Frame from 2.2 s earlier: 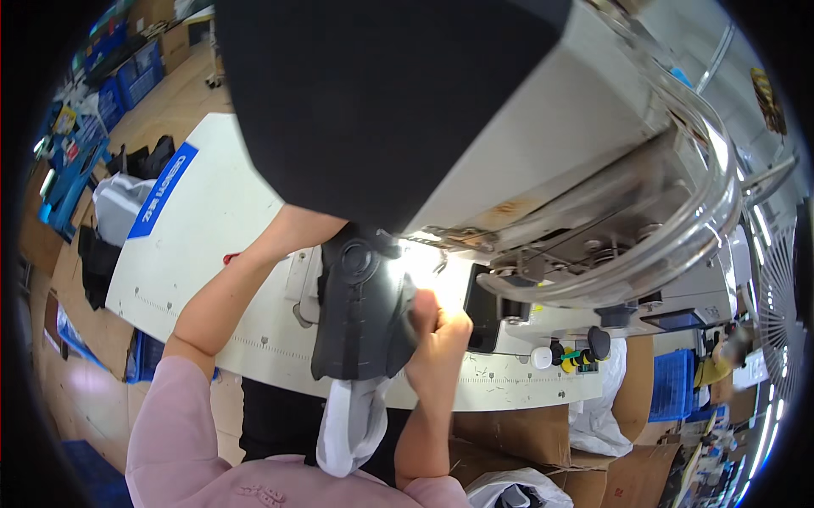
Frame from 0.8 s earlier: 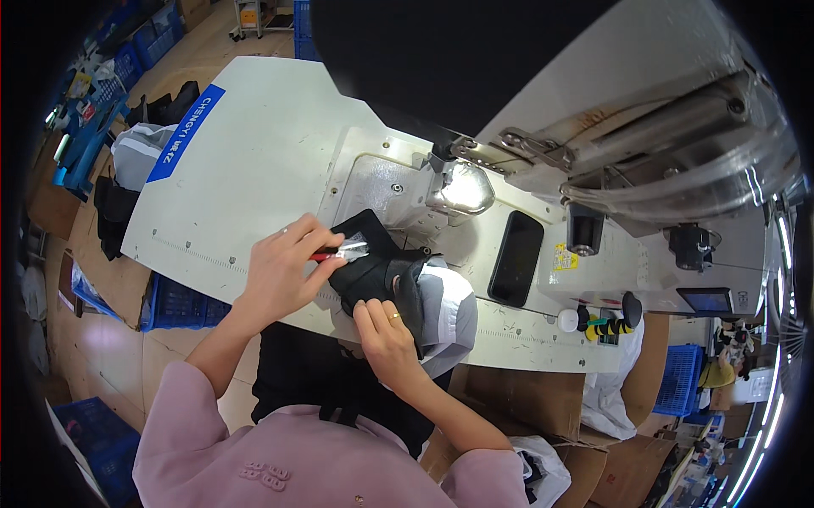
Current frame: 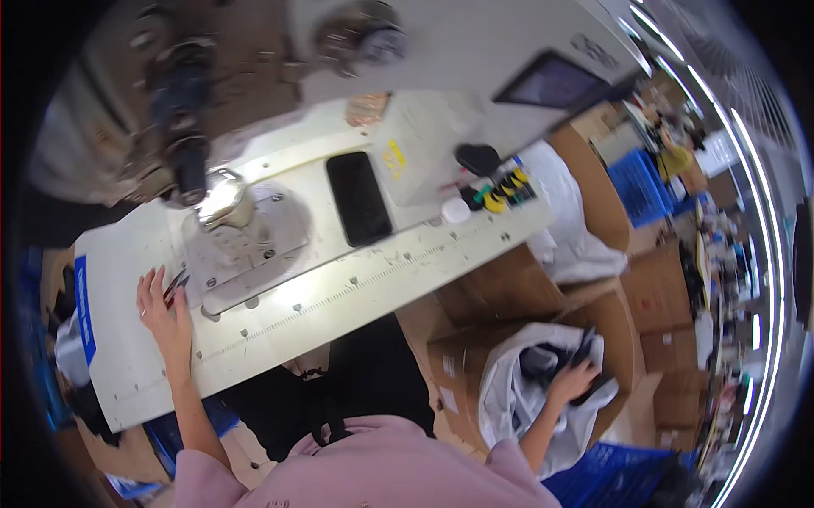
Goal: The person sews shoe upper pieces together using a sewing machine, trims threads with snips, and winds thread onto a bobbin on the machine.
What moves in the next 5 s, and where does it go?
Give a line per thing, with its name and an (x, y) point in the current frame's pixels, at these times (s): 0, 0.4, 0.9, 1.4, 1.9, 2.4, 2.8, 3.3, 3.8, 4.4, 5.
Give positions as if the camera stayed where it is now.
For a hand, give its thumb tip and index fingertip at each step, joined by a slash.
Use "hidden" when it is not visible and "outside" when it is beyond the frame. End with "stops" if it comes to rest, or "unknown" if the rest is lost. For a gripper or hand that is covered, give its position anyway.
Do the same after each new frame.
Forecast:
red thread snips: (173, 287) (153, 312) stops
black and grey shoe upper: (74, 362) (74, 362) (84, 377) hidden (85, 340) (95, 236) (127, 258) (144, 255) (183, 233) (235, 276) (214, 285)
left hand: (176, 292)/(163, 269) (131, 334)/(111, 322) (96, 385)/(96, 411) unknown
right hand: (576, 356)/(592, 349) (536, 303)/(546, 295) (456, 287)/(463, 275) (253, 375)/(225, 344) (137, 347)/(108, 265) (140, 227)/(146, 226) (155, 224)/(153, 226) (279, 170)/(281, 196) (302, 129)/(307, 136) (308, 192)/(317, 188) (323, 177)/(324, 174)

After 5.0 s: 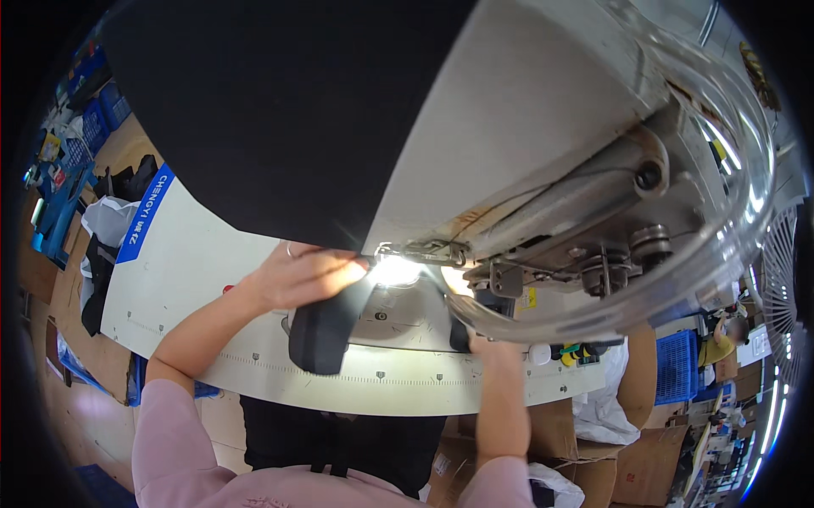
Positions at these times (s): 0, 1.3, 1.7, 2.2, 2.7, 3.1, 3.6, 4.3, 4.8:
black and grey shoe upper: (328, 320) (345, 329) (344, 335) (354, 335) (351, 330) (354, 318) (360, 307) (364, 292) (370, 283)
left hand: (345, 273)/(362, 269) (336, 285)/(357, 271) (338, 287)/(354, 275) (345, 290)/(360, 275) (338, 292)/(357, 272) (348, 335)/(362, 307) (349, 320)/(366, 285) (326, 285)/(357, 275) (339, 298)/(355, 296)
right hand: (462, 276)/(464, 274) (402, 310)/(402, 278) (403, 314)/(395, 279) (413, 314)/(403, 284) (402, 305)/(397, 277) (389, 304)/(402, 278) (389, 300)/(399, 284) (383, 308)/(407, 276) (400, 305)/(405, 296)

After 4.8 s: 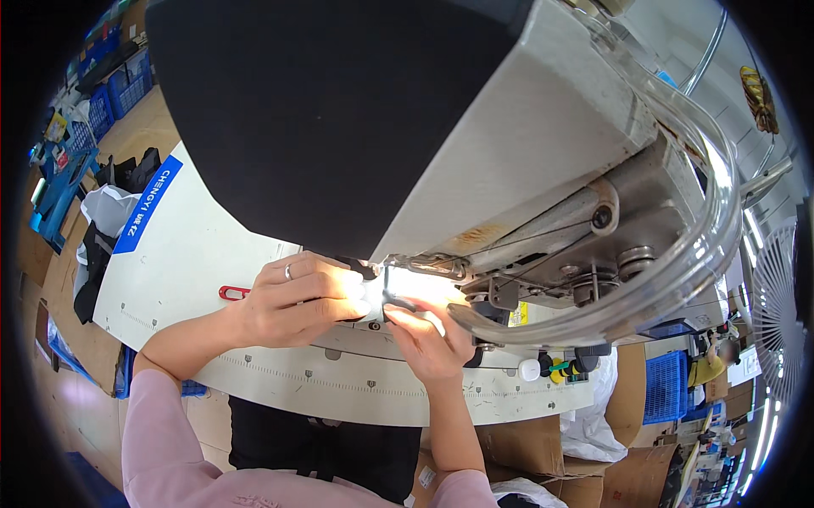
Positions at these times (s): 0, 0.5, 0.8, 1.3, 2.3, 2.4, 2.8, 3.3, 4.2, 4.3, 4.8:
black and grey shoe upper: (366, 292) (366, 291) (372, 283) (371, 284) (364, 274) (362, 271) (340, 251) (248, 316) (317, 355) (334, 361) (325, 357)
left hand: (335, 305)/(351, 304) (342, 309)/(356, 308) (343, 298)/(359, 296) (341, 290)/(357, 291) (345, 272)/(350, 256) (345, 273)/(352, 261) (324, 246)/(339, 231) (179, 344)/(179, 212) (239, 321)/(255, 302) (294, 327)/(301, 307) (336, 297)/(323, 297)
right hand: (394, 316)/(400, 307) (391, 318)/(394, 315) (388, 307)/(391, 305) (391, 308)/(393, 299) (388, 301)/(397, 289) (387, 301)/(394, 288) (385, 300)/(391, 288) (254, 359)/(257, 321) (404, 308)/(403, 307) (406, 307)/(418, 301) (400, 306)/(399, 294)

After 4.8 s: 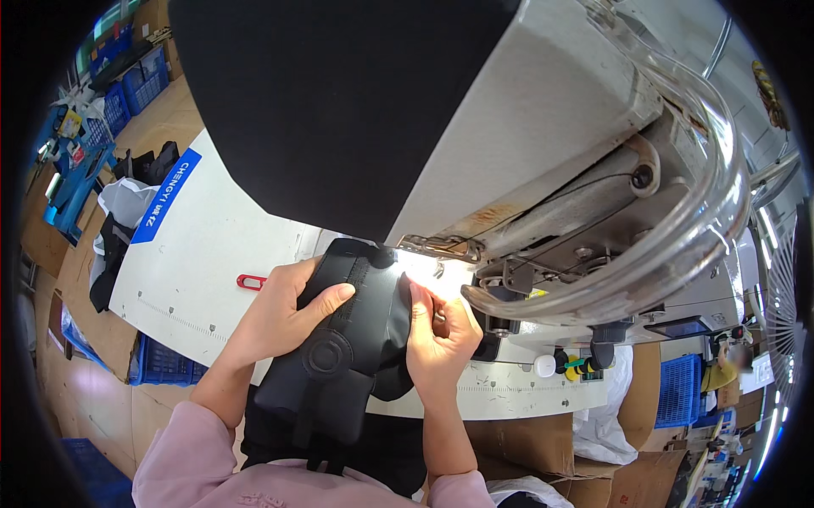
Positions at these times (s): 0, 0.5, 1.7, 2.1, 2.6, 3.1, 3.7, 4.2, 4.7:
black and grey shoe upper: (341, 345) (343, 342) (362, 327) (360, 330) (356, 319) (368, 311) (377, 319) (382, 315) (395, 314)
left hand: (354, 285)/(341, 285) (355, 283)/(343, 284) (324, 430)/(388, 399) (332, 428)/(362, 395) (345, 403)/(368, 369) (331, 375)/(365, 347) (327, 352)/(355, 346) (330, 328)/(359, 324) (329, 303)/(364, 288)
right hand: (417, 296)/(417, 284) (415, 287)/(412, 274) (416, 329)/(408, 313) (425, 338)/(397, 322) (432, 318)/(404, 308) (418, 319)/(419, 296) (426, 337)/(392, 318) (424, 327)/(419, 312) (444, 290)/(439, 279)

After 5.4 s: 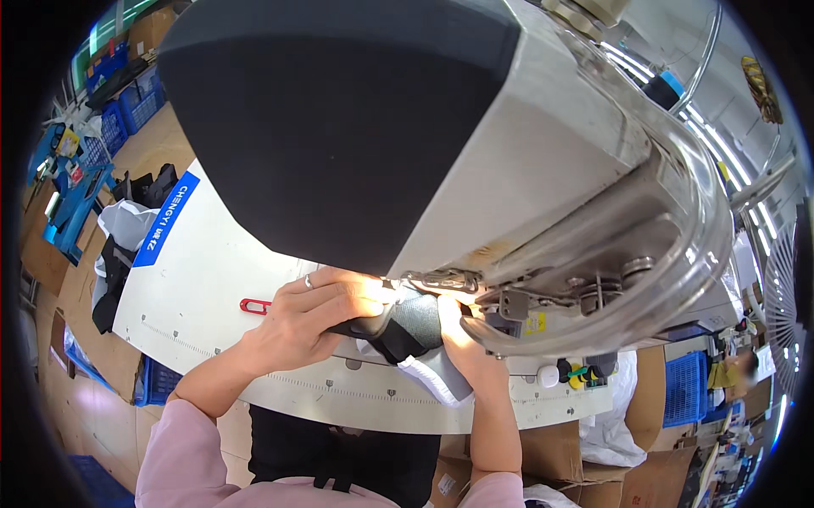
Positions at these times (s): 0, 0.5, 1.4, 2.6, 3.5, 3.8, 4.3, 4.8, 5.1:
black and grey shoe upper: (401, 330) (358, 341) (363, 310) (368, 308) (371, 276) (266, 218) (292, 370) (352, 359) (342, 357)
left hand: (337, 316)/(373, 302) (290, 293)/(295, 274) (346, 322)/(367, 327) (345, 301)/(363, 306) (343, 277)/(367, 240) (256, 201)/(267, 144) (277, 297)/(290, 256) (368, 260)/(377, 243) (358, 248)/(366, 234)
right hand: (448, 314)/(449, 307) (425, 330)/(417, 317) (434, 278)/(436, 274) (436, 280)/(437, 280) (398, 323)/(409, 319) (307, 298)/(320, 264) (303, 371)/(324, 360) (382, 313)/(386, 329) (373, 313)/(377, 323)

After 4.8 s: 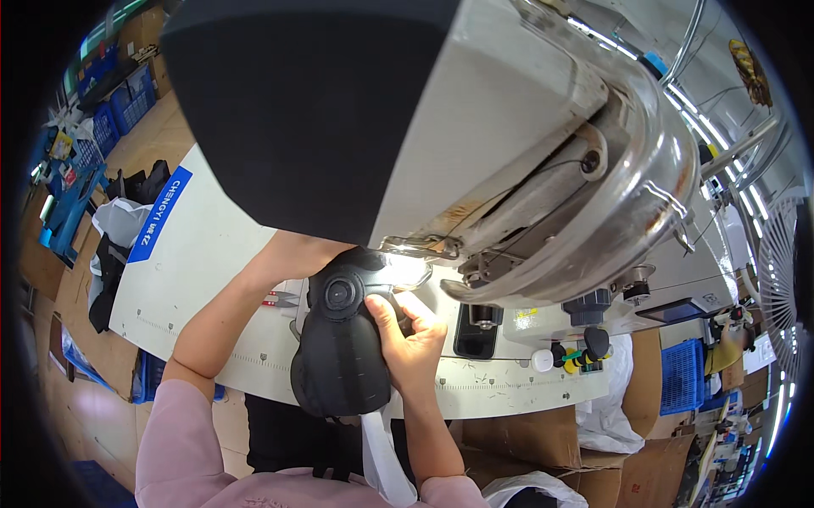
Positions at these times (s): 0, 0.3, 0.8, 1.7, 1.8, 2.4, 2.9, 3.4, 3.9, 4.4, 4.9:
red thread snips: (279, 300) (279, 300) (279, 300) (279, 300) (276, 312) (266, 360) (297, 307) (248, 271) (241, 280) stops
black and grey shoe upper: (343, 343) (334, 341) (333, 341) (364, 339) (385, 350) (340, 344) (353, 348) (566, 446) outside hidden hidden
left hand: (358, 243)/(366, 227) (349, 233)/(356, 219) (346, 228)/(353, 214) (333, 230)/(339, 211) (297, 271)/(303, 246) (273, 366)/(267, 350) (303, 312)/(294, 301) (242, 269)/(241, 250) (187, 276)/(180, 255) (131, 306)/(109, 290) (105, 251)/(100, 243)
right hand: (372, 295)/(377, 312) (363, 296)/(368, 306) (363, 299)/(368, 303) (375, 324)/(388, 311) (363, 353)/(369, 338) (324, 370)/(321, 362) (324, 375)/(320, 365) (539, 455)/(554, 455) (474, 492)/(476, 491) (505, 417)/(510, 420) (479, 415)/(488, 419)

